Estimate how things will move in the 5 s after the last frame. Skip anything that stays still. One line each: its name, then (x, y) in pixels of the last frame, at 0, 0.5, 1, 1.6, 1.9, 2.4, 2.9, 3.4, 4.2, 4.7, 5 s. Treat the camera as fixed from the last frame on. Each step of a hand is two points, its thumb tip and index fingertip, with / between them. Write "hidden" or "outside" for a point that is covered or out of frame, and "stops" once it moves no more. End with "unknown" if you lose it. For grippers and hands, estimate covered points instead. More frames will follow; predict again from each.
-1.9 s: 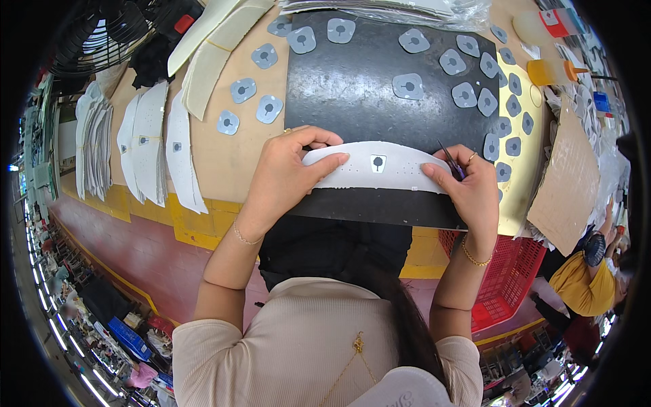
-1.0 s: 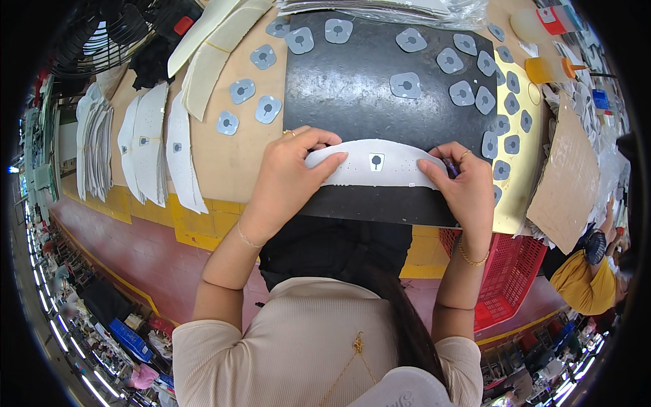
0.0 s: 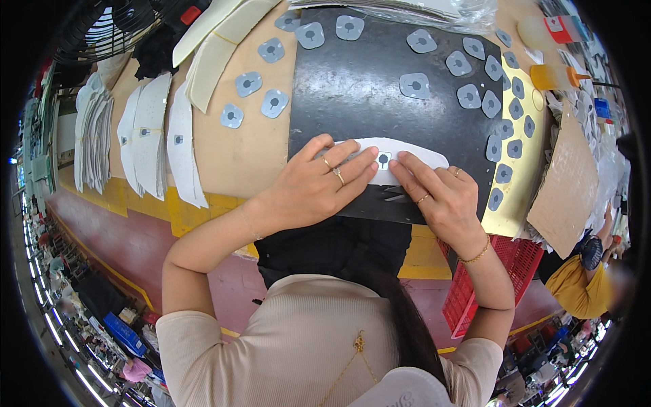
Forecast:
white curved panel with cutout: (384, 162) (384, 163) (385, 170) (323, 210) (157, 173) (168, 176) stops
purple thread snips: (403, 194) (403, 208) (403, 202) (458, 215) (447, 209) (451, 191) (456, 193) (467, 206) (447, 113) (562, 73) hidden
white curved panel with cutout: hidden hidden hidden hidden hidden hidden hidden hidden (428, 45) outside (568, 18)
white curved panel with cutout: hidden hidden outside outside outside outside outside outside outside hidden (248, 5)
gray patch with dark dot: (384, 161) (384, 161) (384, 161) (229, 152) (177, 154) stops
gray patch with dark dot: (421, 42) (421, 42) (421, 42) (421, 42) (421, 42) (421, 42) (421, 42) (421, 42) hidden hidden (525, 32)
left hand: (352, 182)/(367, 165) (349, 189)/(374, 173) (352, 170)/(366, 150) (337, 177)/(335, 168) (171, 161)/(164, 158) (325, 1)/outside outside outside outside unknown
right hand: (417, 182)/(398, 162) (418, 196)/(394, 174) (417, 195)/(388, 163) (455, 206)/(440, 159) (445, 203)/(424, 159) (437, 175)/(431, 145) (446, 185)/(443, 153) (458, 195)/(460, 167) (417, 91)/(425, 62) outside unknown

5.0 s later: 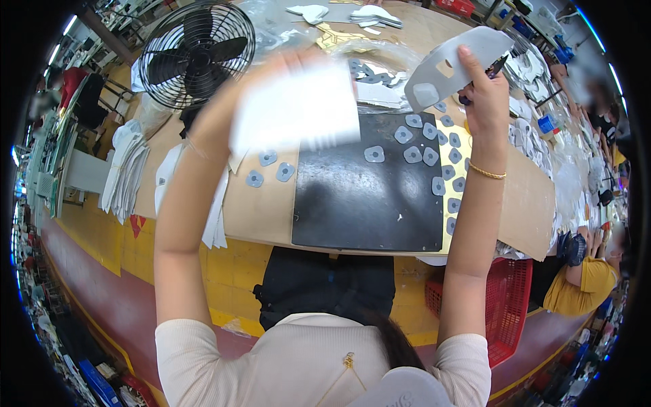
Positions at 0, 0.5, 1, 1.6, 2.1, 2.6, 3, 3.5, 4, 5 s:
purple thread snips: (492, 71) (493, 117) (472, 168) (511, 231) (440, 253) (452, 223) (473, 235) (392, 291) (395, 239) (398, 242)
white curved panel with cutout: (453, 67) (450, 106) (455, 152) (493, 205) (347, 221) (366, 252) (388, 244) (366, 227) (374, 225) (378, 236)
white curved panel with cutout: (297, 107) (351, 209) stops
gray patch with dark dot: (425, 95) (411, 134) (389, 156) (347, 85) (347, 91) (347, 91) (347, 91) (347, 91) (347, 91) hidden
left hand: (325, 90)/(340, 91) (410, 153)/(400, 133) (381, 145)/(386, 139) (343, 72)/(329, 69) (340, 200)/(365, 208) (354, 243)/(369, 239) (354, 244)/(357, 232) (338, 204)/(359, 190) (357, 233)/(363, 195) (364, 235)/(374, 213)
right hand: (462, 48)/(457, 56) (468, 91)/(456, 96) (482, 134)/(466, 133) (512, 200)/(504, 198) (391, 263)/(419, 214) (424, 234)/(425, 220) (432, 253)/(441, 224) (353, 299)/(363, 266) (390, 250)/(398, 220) (393, 255)/(400, 227)

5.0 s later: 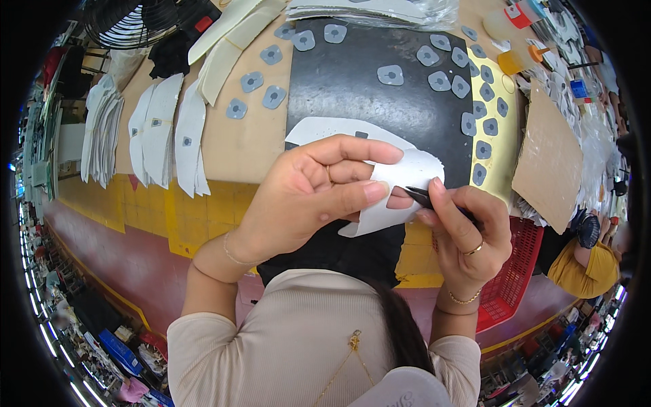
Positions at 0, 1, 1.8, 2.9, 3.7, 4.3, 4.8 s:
purple thread snips: (425, 198) (424, 204) (422, 221) (411, 245) (409, 247) (438, 232) (424, 220)
white curved panel with cutout: (401, 189) (404, 194) (379, 234) (371, 266) (373, 266) (420, 193) (416, 196)
left hand: (381, 187)/(395, 155) (387, 194)/(400, 166) (383, 208)/(397, 175) (407, 234)/(413, 195) (404, 231)/(413, 197) (391, 219)/(412, 149) (381, 224)/(399, 116)
right hand: (416, 212)/(432, 180) (415, 216)/(431, 184) (417, 236)/(416, 203) (412, 256)/(416, 233) (422, 251)/(423, 240) (425, 255)/(453, 216) (416, 243)/(437, 202)

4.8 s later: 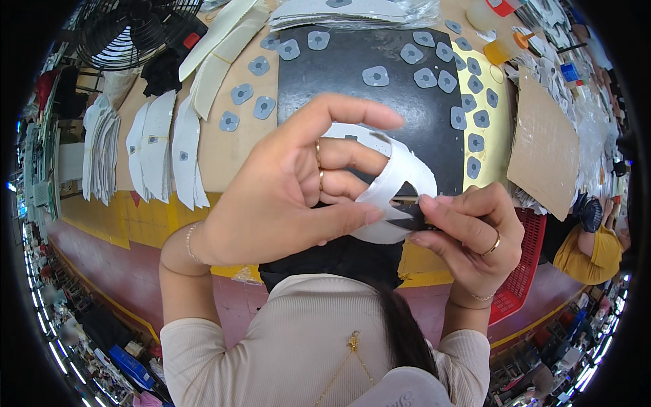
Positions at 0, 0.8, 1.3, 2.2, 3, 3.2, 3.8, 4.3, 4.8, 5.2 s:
purple thread snips: (413, 217) (418, 217) (417, 214) (459, 210) (409, 223) (421, 251) (424, 262) (408, 254) (439, 159) (446, 117)
white curved panel with cutout: (401, 193) (398, 199) (399, 194) (397, 195) (368, 129) (355, 208) (378, 235) (361, 236) (354, 164) (365, 110)
gray patch with dark dot: (375, 76) (375, 76) (375, 76) (375, 76) (375, 76) (375, 76) (378, 76) (364, 93) stops
left hand: (369, 224)/(379, 117) (371, 221)/(373, 107) (373, 222)/(368, 103) (370, 213)/(372, 103) (333, 210)/(346, 123) (331, 227)/(338, 180) (381, 82)/(377, 64) (345, 108)/(347, 107) (332, 163)/(329, 144) (342, 101)/(334, 89)
right hand: (408, 240)/(424, 198) (409, 238)/(429, 204) (410, 234)/(428, 201) (436, 225)/(466, 194) (353, 217)/(405, 163) (391, 238)/(386, 212) (406, 261)/(397, 248) (380, 247)/(381, 231) (403, 158)/(405, 153) (412, 113)/(418, 117)

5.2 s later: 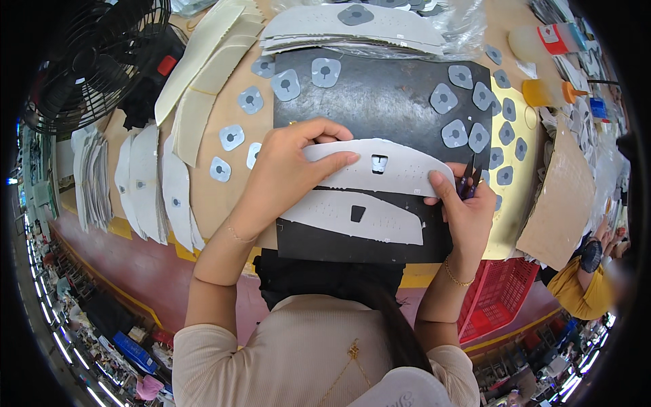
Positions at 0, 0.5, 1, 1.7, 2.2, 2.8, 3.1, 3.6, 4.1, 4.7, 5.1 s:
purple thread snips: (469, 181) (469, 179) (468, 179) (467, 180) (467, 180) (466, 180) (465, 180) (465, 178) (460, 181) (394, 188) (396, 182)
left hand: (352, 159)/(344, 141) (354, 153)/(345, 137) (356, 152)/(345, 135) (354, 153)/(344, 136) (352, 154)/(345, 136) (354, 150)/(344, 134) (354, 150)/(344, 134) (355, 149)/(345, 132) (349, 152)/(348, 132) (348, 182)/(365, 162) (356, 183)/(365, 169)
right hand: (432, 173)/(437, 172) (433, 169)/(439, 170) (433, 170)/(438, 171) (432, 169)/(438, 173) (431, 169)/(438, 173) (431, 170)/(438, 172) (431, 170)/(437, 173) (431, 169)/(437, 170) (435, 167)/(449, 154) (416, 180)/(396, 160) (412, 177)/(395, 150)

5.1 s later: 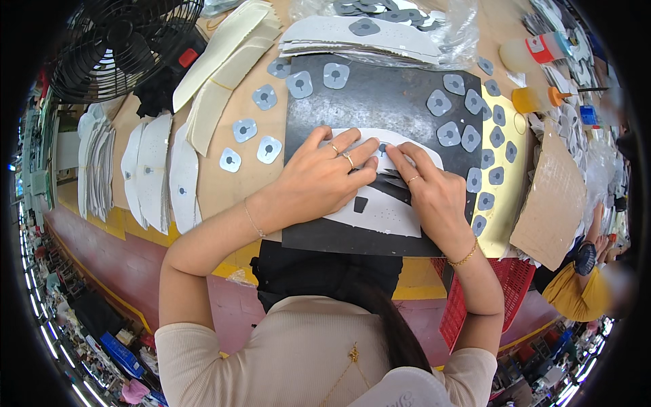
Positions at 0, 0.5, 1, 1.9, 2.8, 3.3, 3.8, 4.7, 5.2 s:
purple thread snips: (395, 178) (395, 174) (388, 182) (428, 216) (402, 224) (408, 218) (419, 231) (378, 288) (367, 295)
white curved panel with cutout: (382, 151) (380, 149) (382, 149) (179, 181) (181, 193) stops
white curved panel with cutout: (361, 208) (361, 208) (361, 208) (361, 208) (352, 208) (354, 208) (366, 218) (343, 301) (338, 304)
gray patch with dark dot: (382, 149) (382, 149) (382, 148) hidden (179, 197) stops
gray patch with dark dot: (244, 129) (244, 129) (244, 129) (244, 129) (244, 129) (245, 117) (376, 175) (368, 200) (368, 200)
left hand: (358, 178)/(367, 165) (350, 167)/(367, 152) (371, 141)/(372, 118) (189, 190)/(176, 176) (242, 107)/(242, 91) (245, 121)/(242, 109) (379, 160)/(388, 146) (334, 303)/(342, 249) (330, 308)/(328, 249)
right hand: (410, 175)/(394, 148) (414, 174)/(390, 145) (419, 198)/(391, 164) (422, 212)/(422, 190) (404, 224)/(402, 212) (401, 217)/(406, 206) (410, 231)/(410, 217) (366, 306)/(380, 272) (364, 305)/(369, 286)

